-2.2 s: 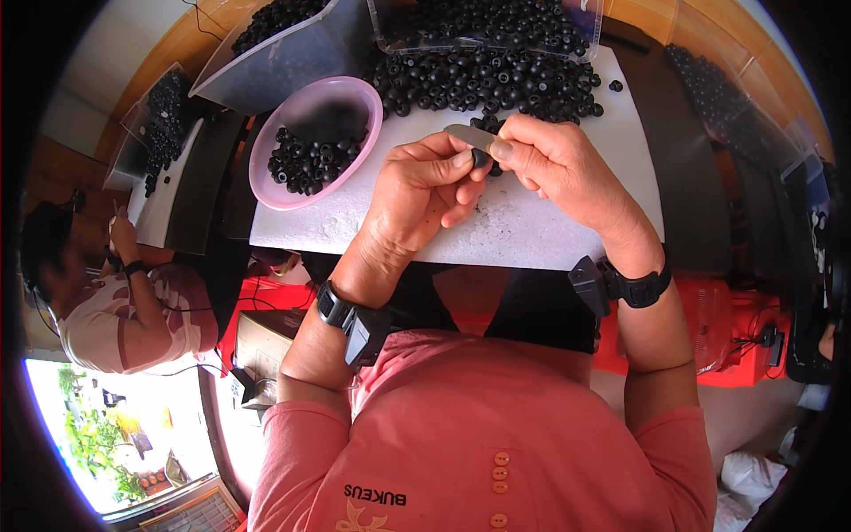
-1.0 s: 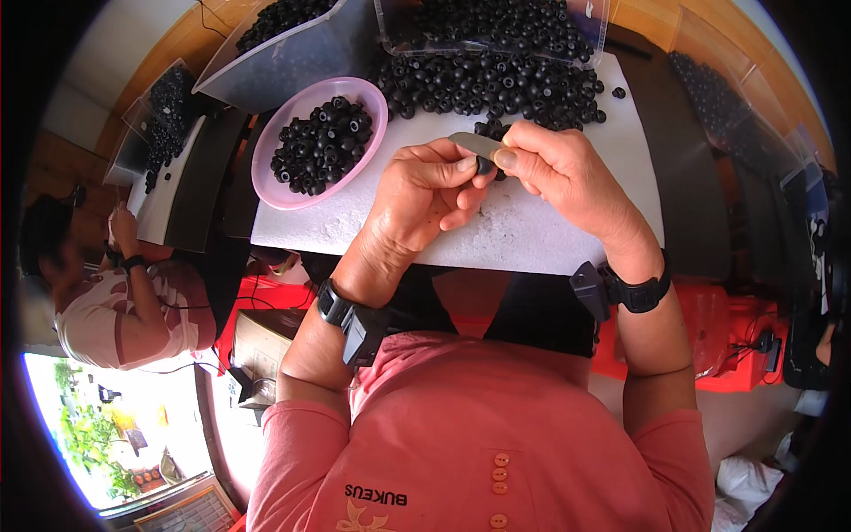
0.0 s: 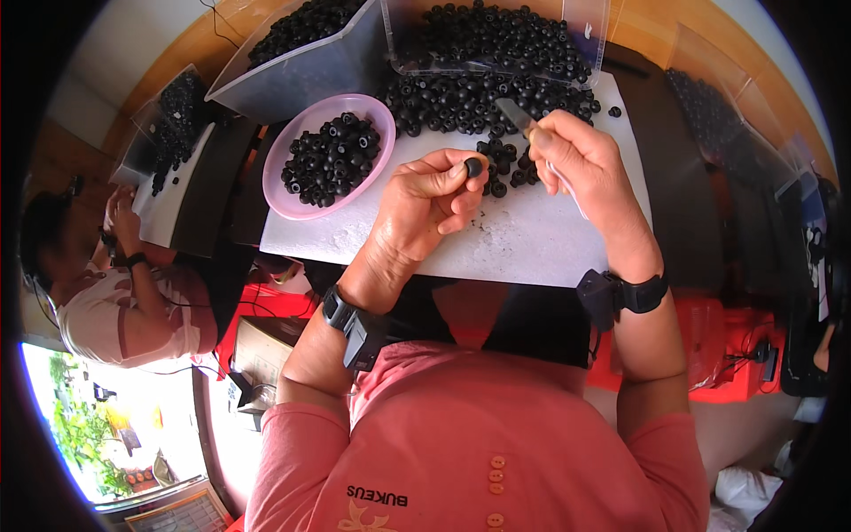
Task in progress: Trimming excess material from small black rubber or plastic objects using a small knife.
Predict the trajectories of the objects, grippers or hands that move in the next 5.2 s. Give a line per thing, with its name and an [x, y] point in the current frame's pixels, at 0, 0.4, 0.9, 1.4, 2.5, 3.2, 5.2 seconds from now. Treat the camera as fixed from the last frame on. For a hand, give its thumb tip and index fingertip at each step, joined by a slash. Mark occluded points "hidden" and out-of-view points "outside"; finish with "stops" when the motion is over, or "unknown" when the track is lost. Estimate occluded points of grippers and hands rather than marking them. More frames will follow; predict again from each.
small white-handled knife: [539, 136] [517, 142] [512, 164] [522, 163] [542, 137] [553, 139] [489, 126]
small black rubber cap: [473, 166] [484, 173] [492, 180] [490, 169] hidden hidden hidden
small black rubber cap: hidden hidden hidden hidden hidden [470, 182] [471, 140]
left hand: [462, 163]/[481, 160] [472, 170]/[489, 168] [477, 175]/[493, 168] [473, 167]/[501, 156] [342, 154]/[347, 133] [468, 197]/[475, 176] [455, 135]/[470, 130]
right hand: [529, 137]/[531, 159] [500, 156]/[523, 165] [496, 174]/[500, 175] [507, 168]/[503, 158] [541, 123]/[513, 107] [561, 106]/[533, 134] [492, 122]/[499, 154]

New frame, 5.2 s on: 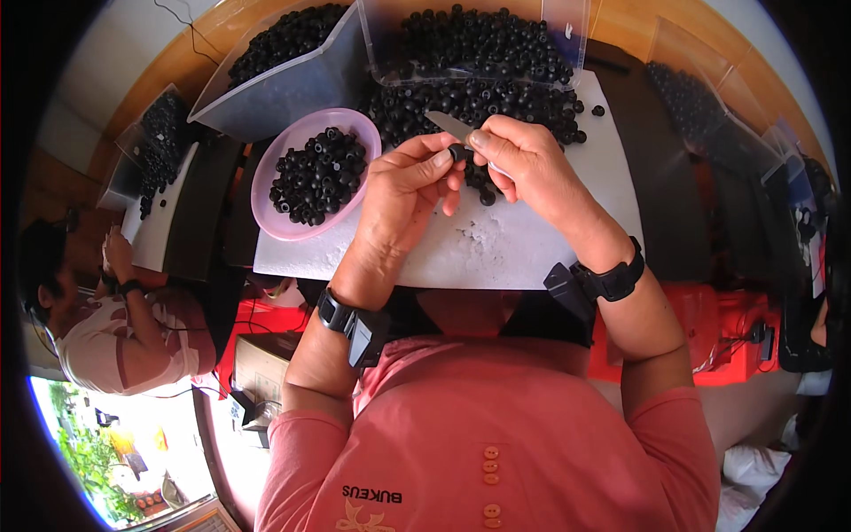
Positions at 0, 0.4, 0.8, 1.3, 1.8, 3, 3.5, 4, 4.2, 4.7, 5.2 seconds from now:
small white-handled knife: [475, 137] [471, 141] [469, 142] [464, 144] [461, 147] [463, 143] [463, 149] [458, 156] [462, 144] [473, 131] [470, 134]
right hand: [478, 134]/[486, 164] [474, 136]/[482, 169] [471, 140]/[482, 173] [466, 142]/[477, 173] [461, 144]/[475, 173] [463, 141]/[476, 166] [464, 148]/[477, 172] [460, 155]/[473, 178] [465, 141]/[480, 164] [460, 143]/[489, 159] [461, 147]/[482, 160]

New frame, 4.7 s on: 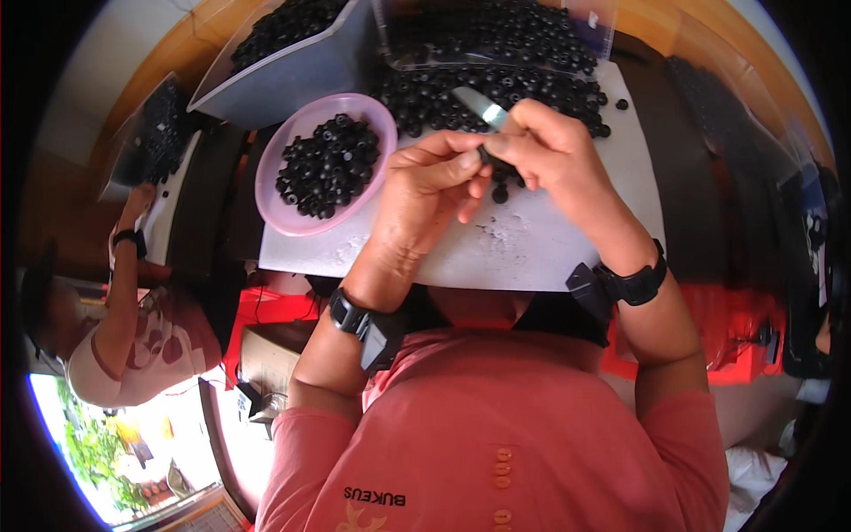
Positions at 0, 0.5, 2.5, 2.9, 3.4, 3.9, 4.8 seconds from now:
small white-handled knife: [507, 125] [506, 129] [521, 115] [518, 137] [503, 133] [499, 141] [493, 156]
small black rubber cap: hidden hidden [475, 157] [498, 153] [484, 149] [488, 157] [483, 169]
left hand: [473, 152]/[489, 142] [474, 151]/[492, 143] [471, 164]/[476, 153] [480, 149]/[498, 144] [470, 146]/[487, 144] [473, 150]/[486, 151] [469, 163]/[481, 162]
right hand: [493, 138]/[523, 156] [496, 143]/[517, 158] [517, 121]/[520, 139] [505, 161]/[505, 138] [507, 134]/[515, 154] [503, 139]/[510, 159] [497, 157]/[509, 170]

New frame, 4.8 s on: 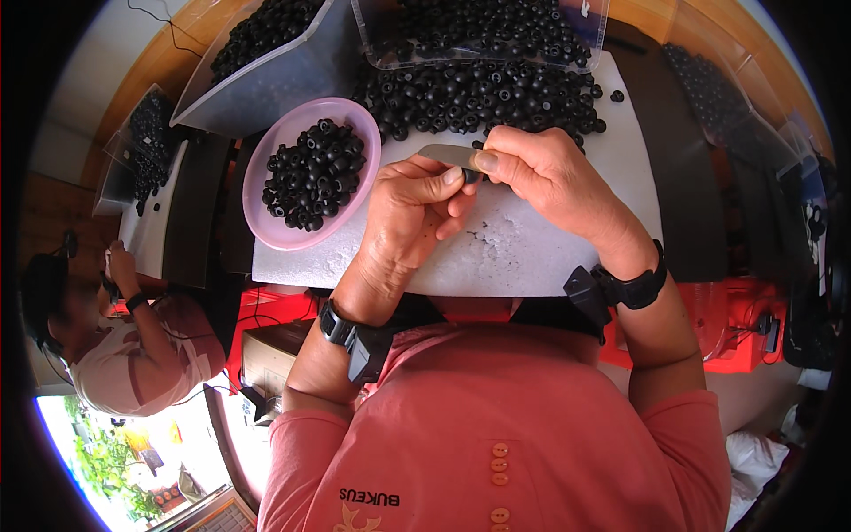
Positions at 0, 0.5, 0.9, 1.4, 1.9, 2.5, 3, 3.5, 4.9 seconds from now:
small white-handled knife: [479, 160] [497, 127] [494, 136] [535, 89] [532, 90] [505, 135] [495, 145] [494, 151] [482, 141]
small black rubber cap: hidden hidden hidden [480, 165] [475, 156] [474, 150] [475, 161] [476, 173] [464, 157]
left hand: [455, 167]/[468, 165] [456, 153]/[474, 144] [471, 168]/[478, 153] [329, 158]/[332, 132] [457, 171]/[468, 149] [457, 148]/[472, 137] [458, 158]/[472, 152] [456, 168]/[470, 164] [450, 154]/[464, 148]
right hand: [483, 162]/[496, 173] [489, 141]/[514, 153] [481, 150]/[514, 167] [519, 99]/[539, 127] [515, 102]/[529, 121] [489, 155]/[499, 138] [481, 171]/[478, 141] [489, 185]/[480, 154] [484, 141]/[497, 158]

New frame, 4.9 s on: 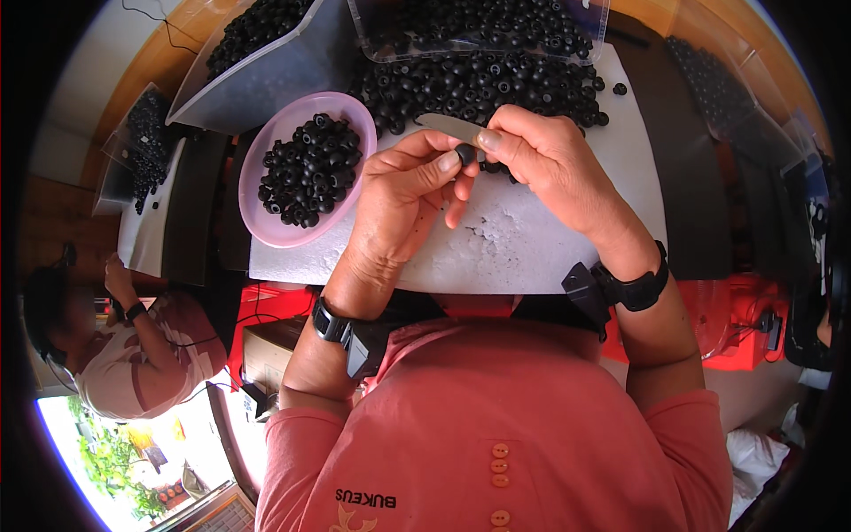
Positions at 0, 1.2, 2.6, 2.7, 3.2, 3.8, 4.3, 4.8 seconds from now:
small white-handled knife: [484, 137] [484, 141] [459, 194] [516, 105] [498, 112] [555, 68] [541, 83] [508, 129]
small black rubber cap: hidden hidden hidden hidden hidden [507, 168] [497, 155] [493, 154]
left hand: [451, 150]/[465, 144] [456, 154]/[472, 148] [452, 152]/[465, 144] [455, 147]/[471, 137] [464, 156]/[480, 140] [398, 176]/[396, 156] [477, 166]/[485, 146] [469, 147]/[485, 134]
right hand: [486, 137]/[500, 155] [489, 143]/[497, 158] [470, 185]/[482, 185] [516, 111]/[523, 131] [485, 135]/[516, 146] [536, 83]/[557, 116] [523, 95]/[546, 120] [496, 160]/[504, 138]

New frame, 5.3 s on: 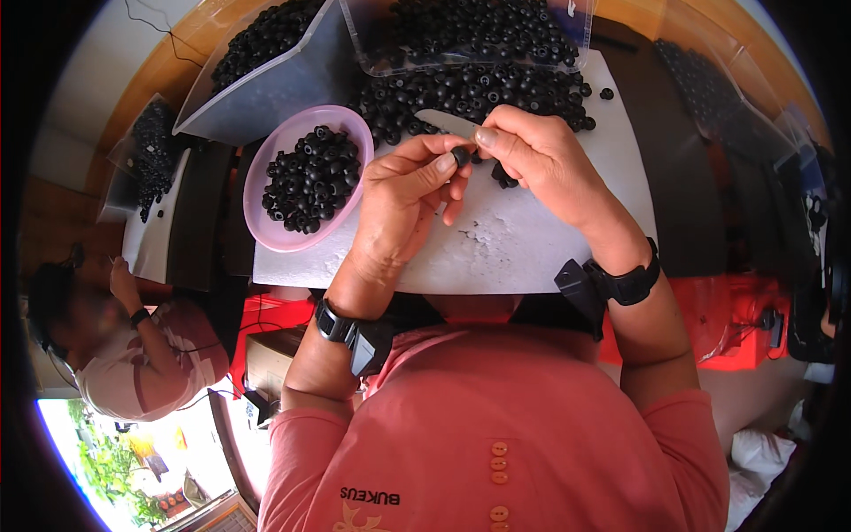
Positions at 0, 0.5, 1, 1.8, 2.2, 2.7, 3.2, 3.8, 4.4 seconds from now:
small white-handled knife: [481, 134] [475, 144] [474, 143] [472, 146] [469, 151] [459, 177] [474, 137] [469, 144] [474, 129]
small black rubber cap: [460, 156] [461, 159] [459, 158] [457, 161] [454, 165] [438, 151] [446, 150] [448, 156] [439, 149]
right hand: [482, 135]/[489, 153] [478, 144]/[487, 161] [476, 143]/[486, 160] [475, 146]/[485, 162] [474, 153]/[484, 168] [467, 161]/[476, 167] [476, 139]/[488, 155] [471, 147]/[481, 157] [475, 132]/[492, 148]

